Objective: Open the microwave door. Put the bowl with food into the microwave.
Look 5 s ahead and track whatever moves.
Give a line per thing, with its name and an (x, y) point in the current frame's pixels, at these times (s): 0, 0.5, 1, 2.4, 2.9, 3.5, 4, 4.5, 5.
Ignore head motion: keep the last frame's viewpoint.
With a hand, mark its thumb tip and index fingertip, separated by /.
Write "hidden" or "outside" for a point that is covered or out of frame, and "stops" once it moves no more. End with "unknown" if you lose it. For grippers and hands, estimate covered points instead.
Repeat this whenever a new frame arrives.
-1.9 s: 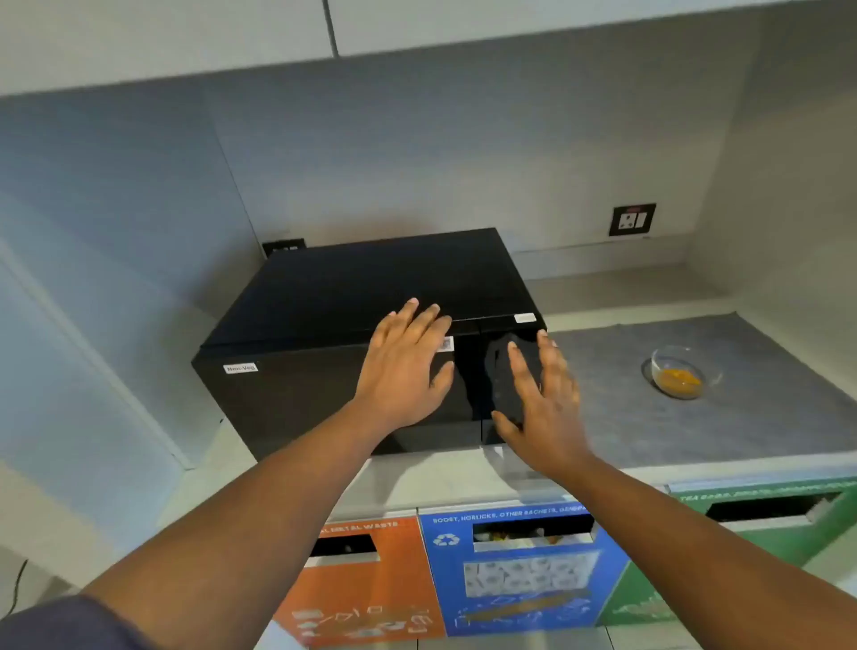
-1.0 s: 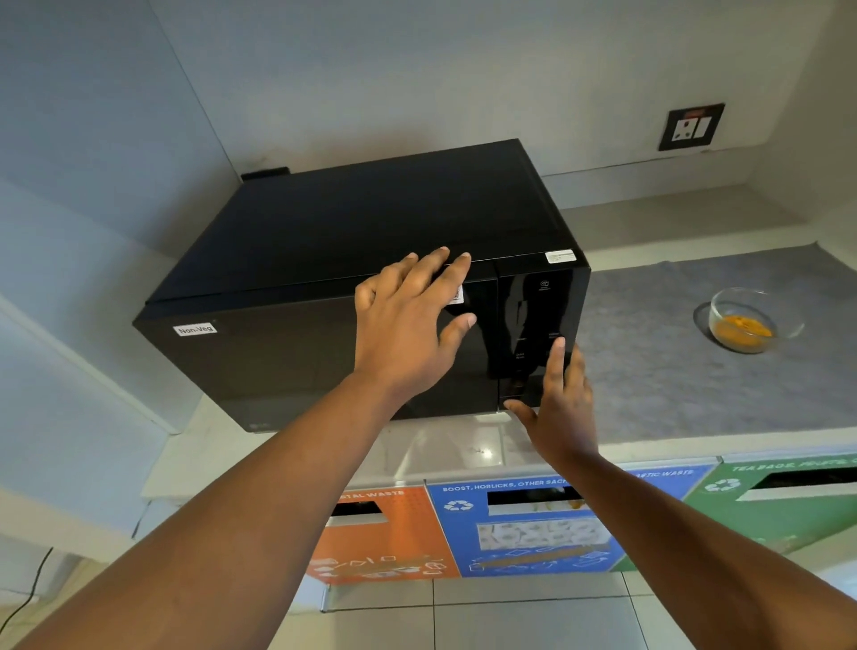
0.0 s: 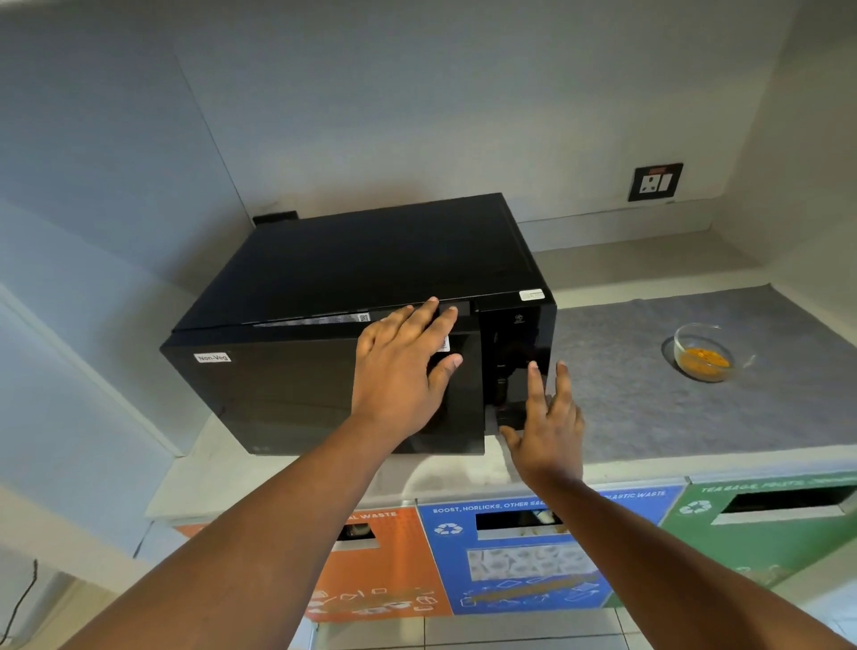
black microwave door: (328, 389) (333, 412) (340, 434) (194, 551) (187, 546) (181, 482) stops
left hand: (453, 352)/(445, 309) (436, 360)/(440, 345) (379, 373)/(380, 392) (144, 462)/(132, 374) (130, 460)/(142, 373) (287, 386)/(277, 311) (555, 350)/(556, 276) (689, 342)/(660, 304) (664, 332)/(686, 332)
right hand: (498, 432)/(540, 359) (494, 363)/(478, 289) (478, 359)/(460, 285) (426, 371)/(421, 291) (426, 373)/(421, 293) (434, 357)/(433, 287) (623, 328)/(639, 286) (767, 335)/(778, 319) (757, 339)/(730, 345)

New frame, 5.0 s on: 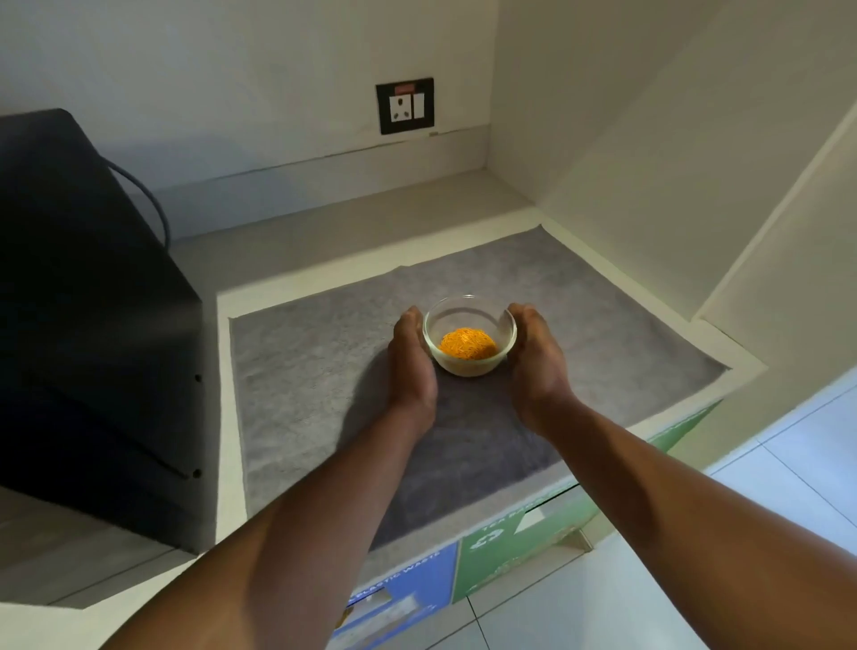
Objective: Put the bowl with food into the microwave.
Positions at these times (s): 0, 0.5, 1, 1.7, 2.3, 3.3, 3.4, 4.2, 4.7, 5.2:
glass bowl with orange food: (469, 336) (463, 350) (361, 493) outside outside outside outside outside outside outside
left hand: (409, 318)/(436, 314) (417, 329)/(446, 333) (280, 458)/(344, 460) outside outside outside outside outside outside outside
right hand: (515, 309)/(485, 325) (509, 328)/(483, 339) (423, 472)/(383, 465) outside outside outside outside outside outside outside

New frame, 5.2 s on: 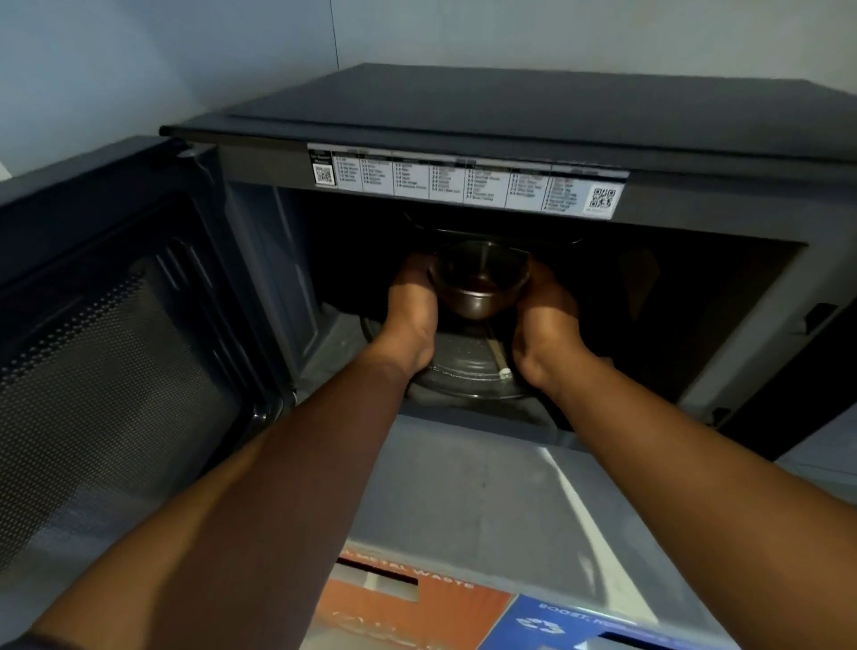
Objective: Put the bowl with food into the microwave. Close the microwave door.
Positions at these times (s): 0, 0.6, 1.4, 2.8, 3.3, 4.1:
black microwave door: (114, 369) (114, 369) (115, 553) (468, 397) (462, 342) (478, 344)
left hand: (436, 258)/(457, 260) (406, 312)/(389, 285) (104, 286)/(79, 162) outside/(779, 128) (826, 214)/(776, 117) (813, 215)/(755, 124)
right hand: (511, 264)/(492, 268) (553, 310)/(539, 290) outside outside outside outside

